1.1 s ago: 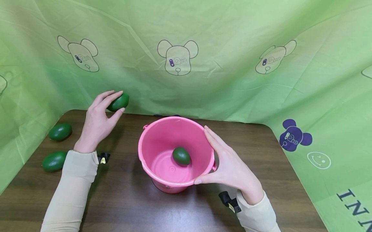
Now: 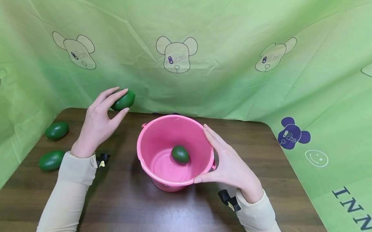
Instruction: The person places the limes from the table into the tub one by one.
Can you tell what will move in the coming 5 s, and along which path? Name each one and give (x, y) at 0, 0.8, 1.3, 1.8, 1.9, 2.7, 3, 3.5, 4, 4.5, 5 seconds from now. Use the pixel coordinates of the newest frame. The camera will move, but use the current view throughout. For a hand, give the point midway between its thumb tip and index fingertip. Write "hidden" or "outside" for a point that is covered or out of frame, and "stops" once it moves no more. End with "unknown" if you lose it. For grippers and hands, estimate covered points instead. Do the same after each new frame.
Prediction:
green lime: (123, 100) (127, 101) (131, 104) (137, 109) (139, 110) (149, 118) (153, 124) (159, 131) (161, 135) (162, 138) (162, 139)
left hand: (138, 100) (140, 102) (144, 106) (151, 112) (152, 113) (162, 122) (167, 127) (173, 136) (175, 140) (177, 143) (177, 144)

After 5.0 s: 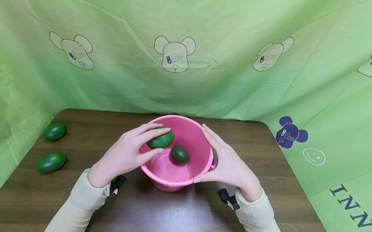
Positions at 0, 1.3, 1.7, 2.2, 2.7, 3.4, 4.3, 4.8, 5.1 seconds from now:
green lime: (160, 138) (160, 158) stops
green lime: (52, 162) (52, 162) (52, 162) (52, 162) (52, 162) (52, 162) (52, 162) (52, 157) (57, 146)
left hand: (175, 143) (174, 140) (167, 134) (147, 122) (117, 112) (83, 112) (71, 136) (71, 153) (75, 142)

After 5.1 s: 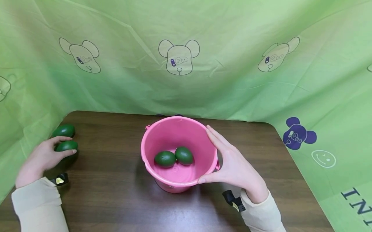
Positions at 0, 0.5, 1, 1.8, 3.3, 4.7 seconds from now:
green lime: (66, 148) (73, 140) (74, 133) (82, 127) (108, 124) (125, 121)
left hand: (83, 144) (88, 135) (89, 128) (97, 121) (125, 118) (142, 119)

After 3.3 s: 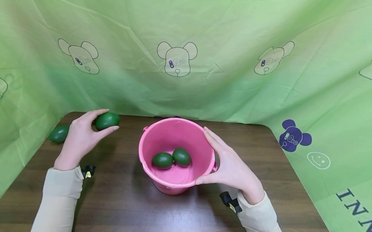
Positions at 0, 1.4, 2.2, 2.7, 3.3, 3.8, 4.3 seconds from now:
green lime: (106, 121) (124, 119) (138, 124) (146, 129) (153, 135) (158, 141) (163, 148)
left hand: (123, 119) (140, 119) (154, 124) (162, 130) (170, 137) (175, 144) (180, 151)

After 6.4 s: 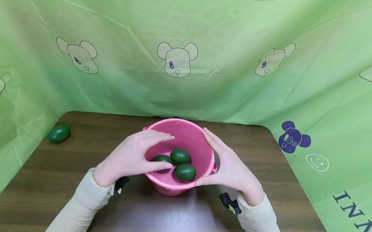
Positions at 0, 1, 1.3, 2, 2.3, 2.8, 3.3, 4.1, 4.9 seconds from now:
left hand: (183, 153) (174, 143) (169, 137) (156, 127) (150, 123) (138, 118) (127, 114) (111, 114) (97, 115)

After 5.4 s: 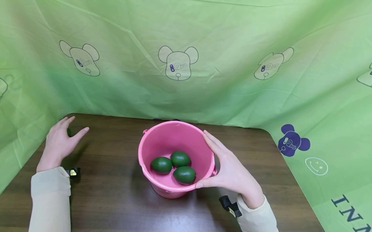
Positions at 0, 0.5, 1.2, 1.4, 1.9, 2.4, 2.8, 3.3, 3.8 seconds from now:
green lime: (65, 133) (65, 133) (65, 134) (67, 134) (73, 133) (75, 131) (75, 128) stops
left hand: (90, 121) (88, 126) (85, 128) (84, 128) (88, 130) (90, 128) (89, 126) (87, 123) (86, 124)

